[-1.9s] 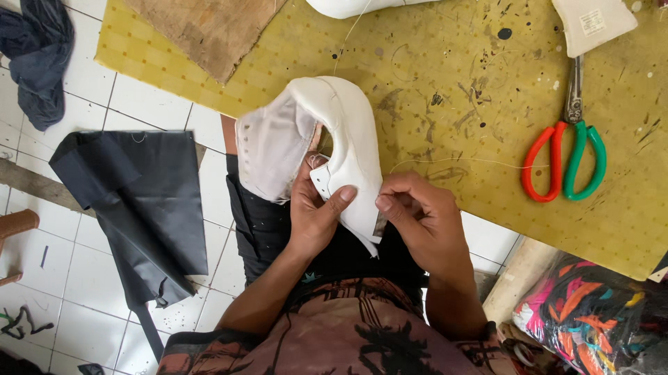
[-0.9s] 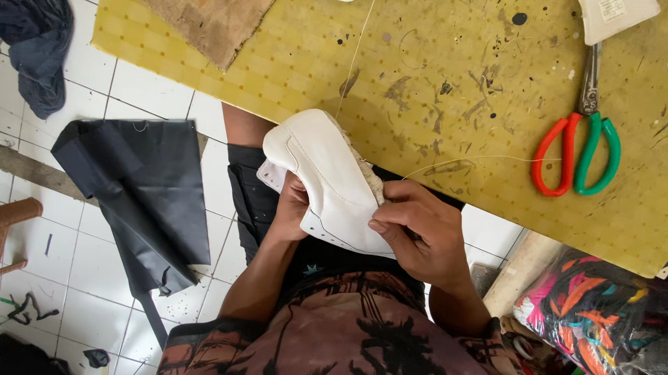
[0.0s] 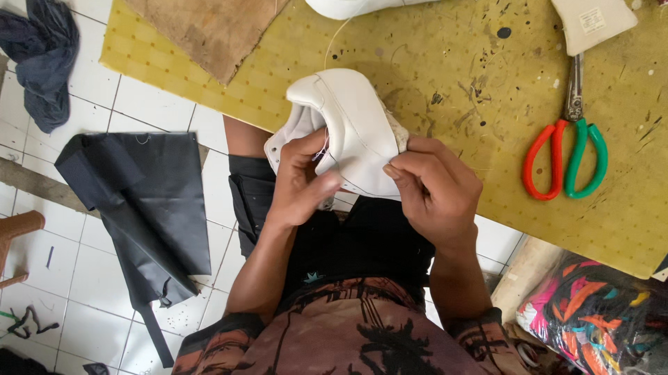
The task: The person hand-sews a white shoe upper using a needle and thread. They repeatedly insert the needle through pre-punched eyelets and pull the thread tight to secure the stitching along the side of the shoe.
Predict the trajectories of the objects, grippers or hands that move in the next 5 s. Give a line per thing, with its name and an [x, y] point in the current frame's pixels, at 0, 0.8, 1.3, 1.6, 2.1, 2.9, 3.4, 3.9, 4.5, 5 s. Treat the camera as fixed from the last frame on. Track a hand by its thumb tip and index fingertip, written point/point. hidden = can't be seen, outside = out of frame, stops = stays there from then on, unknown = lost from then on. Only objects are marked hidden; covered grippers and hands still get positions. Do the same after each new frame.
white shoe upper: [353, 130] [347, 120] [343, 122] [345, 122] [343, 121] [344, 121] [345, 119] [350, 121] [362, 129] [362, 124]
dark-handled sewing awl needle: [420, 185] [413, 185] [413, 193] [421, 194] [415, 191] [415, 191] [402, 175] [406, 164] [392, 147] [396, 139]
white sewing thread: [332, 47] [332, 47] [332, 47] [332, 47] [332, 47] [332, 47] [332, 47] [337, 135] [333, 135] [343, 133]
left hand: [344, 180]/[357, 144] [367, 156]/[364, 155] [363, 153]/[360, 166] [363, 154]/[363, 160] [362, 152]/[361, 165] [365, 153]/[364, 164] [373, 155]/[331, 181] [333, 145]/[323, 169] [326, 135]/[335, 131] [362, 140]/[372, 138]
right hand: [392, 164]/[394, 167] [393, 194]/[377, 161] [394, 168]/[383, 157] [404, 167]/[395, 152] [396, 167]/[385, 154] [396, 166]/[382, 153] [388, 159]/[383, 156] [394, 151]/[395, 159] [406, 152]/[405, 153] [405, 144]/[410, 147]

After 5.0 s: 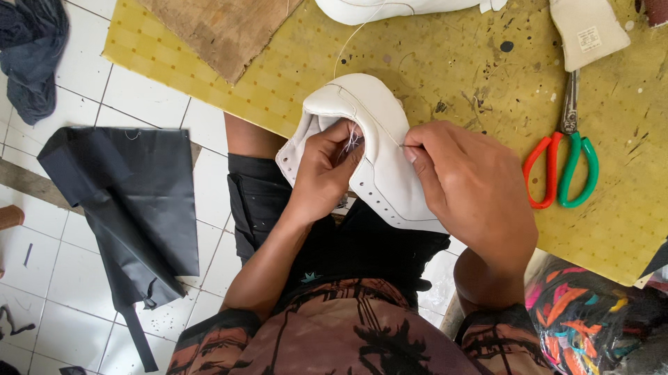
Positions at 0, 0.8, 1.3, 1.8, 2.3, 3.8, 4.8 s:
white shoe upper: [372, 130] [370, 128] [368, 131] [366, 127] [367, 126] [361, 139] [351, 159]
dark-handled sewing awl needle: [405, 146] [402, 146] [408, 162] [448, 176] [443, 189] [455, 188] [442, 215]
white sewing thread: [352, 138] [353, 146] [396, 162] [417, 159] [409, 148] [407, 172] [453, 165]
left hand: [370, 146]/[379, 144] [373, 156]/[377, 155] [367, 166]/[362, 177] [385, 162]/[365, 176] [387, 161]/[373, 177] [369, 177]/[354, 177] [360, 198]/[365, 175]
right hand: [414, 151]/[417, 154] [415, 154]/[412, 153] [419, 168]/[411, 174] [422, 166]/[421, 170] [425, 158]/[420, 153] [423, 182]/[416, 185] [408, 205]/[415, 217]

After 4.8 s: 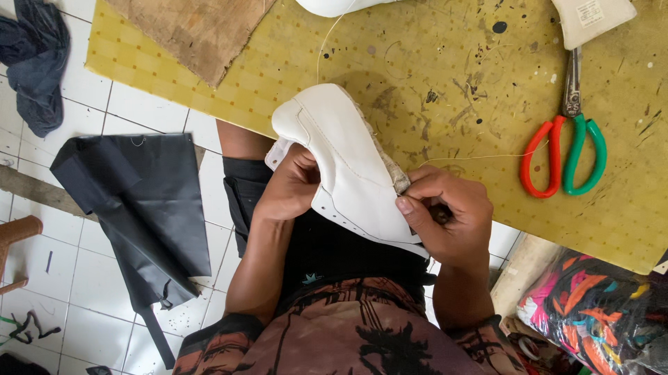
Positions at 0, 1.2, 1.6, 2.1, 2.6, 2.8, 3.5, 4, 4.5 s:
white shoe upper: [339, 156] [348, 139] [350, 141] [349, 142] [349, 143] [350, 143] [362, 141] [370, 129] [373, 146]
dark-handled sewing awl needle: [434, 210] [430, 202] [422, 211] [411, 223] [411, 219] [412, 220] [416, 217] [422, 210] [426, 202]
white sewing thread: [438, 159] [415, 157] [416, 159] [416, 159] [416, 159] [416, 159] [416, 159] [361, 183] [346, 172]
left hand: [352, 196]/[355, 172] [317, 182]/[334, 178] [327, 182]/[342, 167] [331, 189]/[345, 167] [333, 191]/[346, 172] [334, 191]/[349, 179] [349, 197]/[332, 222] [372, 204]/[384, 183] [363, 196]/[366, 184]
right hand: [398, 202]/[407, 214] [398, 178]/[399, 188] [439, 197]/[427, 167] [384, 197]/[379, 182] [387, 192]/[378, 179] [387, 193]/[379, 180] [395, 193]/[387, 181] [400, 189]/[393, 187] [398, 196]/[393, 192]

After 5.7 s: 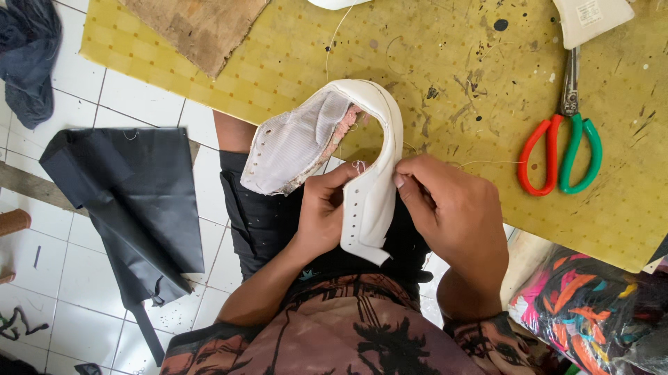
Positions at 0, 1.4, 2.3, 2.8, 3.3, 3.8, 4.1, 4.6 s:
white shoe upper: [384, 141] [376, 136] [371, 136] [375, 137] [364, 136] [363, 134] [375, 136] [372, 136]
dark-handled sewing awl needle: [423, 192] [437, 197] [452, 196] [444, 193] [439, 195] [436, 189] [439, 197] [439, 207]
white sewing thread: [359, 167] [399, 183] [400, 180] [400, 181] [396, 153] [393, 175] [394, 181] [392, 194]
left hand: [371, 190]/[380, 185] [388, 182]/[372, 192] [368, 184]/[364, 190] [366, 186]/[364, 191] [360, 184]/[355, 193] [355, 186]/[348, 195] [374, 182]/[367, 183] [364, 184]/[361, 190]
right hand: [403, 180]/[401, 186] [404, 194]/[403, 198] [407, 185]/[409, 188] [412, 201]/[416, 185] [408, 167]/[411, 163] [403, 178]/[399, 183] [404, 183]/[405, 185] [398, 213]/[406, 176]

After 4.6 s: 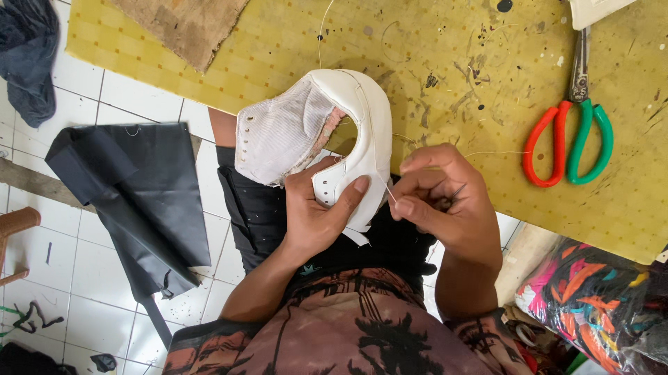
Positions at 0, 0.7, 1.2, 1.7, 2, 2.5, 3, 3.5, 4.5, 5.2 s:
white shoe upper: [367, 129] [363, 129] [364, 130] [366, 129] [366, 130] [370, 130] [367, 126] [340, 126] [313, 138] [323, 153]
dark-handled sewing awl needle: [438, 202] [437, 195] [417, 193] [427, 195] [428, 195] [433, 194] [416, 192] [449, 252] [394, 199] [398, 222]
white sewing thread: [388, 190] [395, 176] [375, 174] [379, 174] [386, 172] [389, 166] [387, 151] [395, 226] [354, 189] [364, 208]
left hand: [360, 179]/[357, 186] [357, 179]/[354, 183] [360, 181]/[356, 186] [361, 181]/[348, 181] [361, 180]/[345, 178] [361, 179]/[355, 189] [364, 175]/[359, 183] [332, 169]/[329, 179] [310, 189]/[308, 195] [254, 159]/[263, 173]
right hand: [396, 209]/[404, 171] [385, 185]/[397, 167] [377, 168]/[375, 167] [397, 175]/[401, 177] [398, 170]/[402, 173] [396, 174]/[393, 172] [397, 156]/[384, 165] [420, 279]/[424, 276] [356, 200]/[357, 201] [357, 219]/[368, 233]

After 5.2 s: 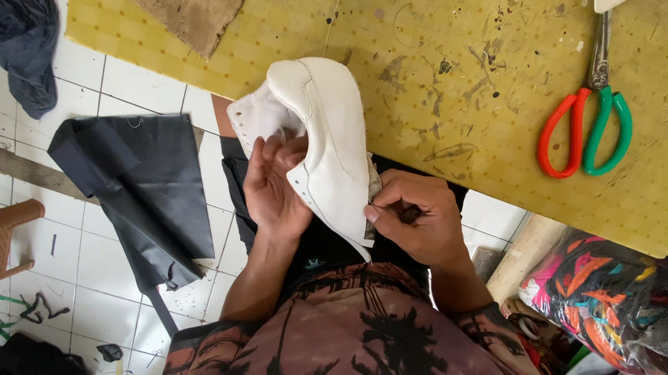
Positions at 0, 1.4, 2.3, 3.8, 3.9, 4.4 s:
white shoe upper: [329, 141] [319, 146] [309, 146] [305, 142] stops
dark-handled sewing awl needle: [407, 213] [383, 208] [388, 207] [391, 214] stops
white sewing thread: [372, 198] [355, 190] [404, 127] stops
left hand: [257, 147]/[267, 162] [253, 161]/[297, 158] [328, 196]/[330, 184] [331, 194]/[332, 173] [332, 194]/[331, 173] [339, 191]/[340, 196]
right hand: [364, 209]/[376, 224] [352, 197]/[355, 208] [383, 215]/[363, 186] [371, 191]/[355, 176] stops

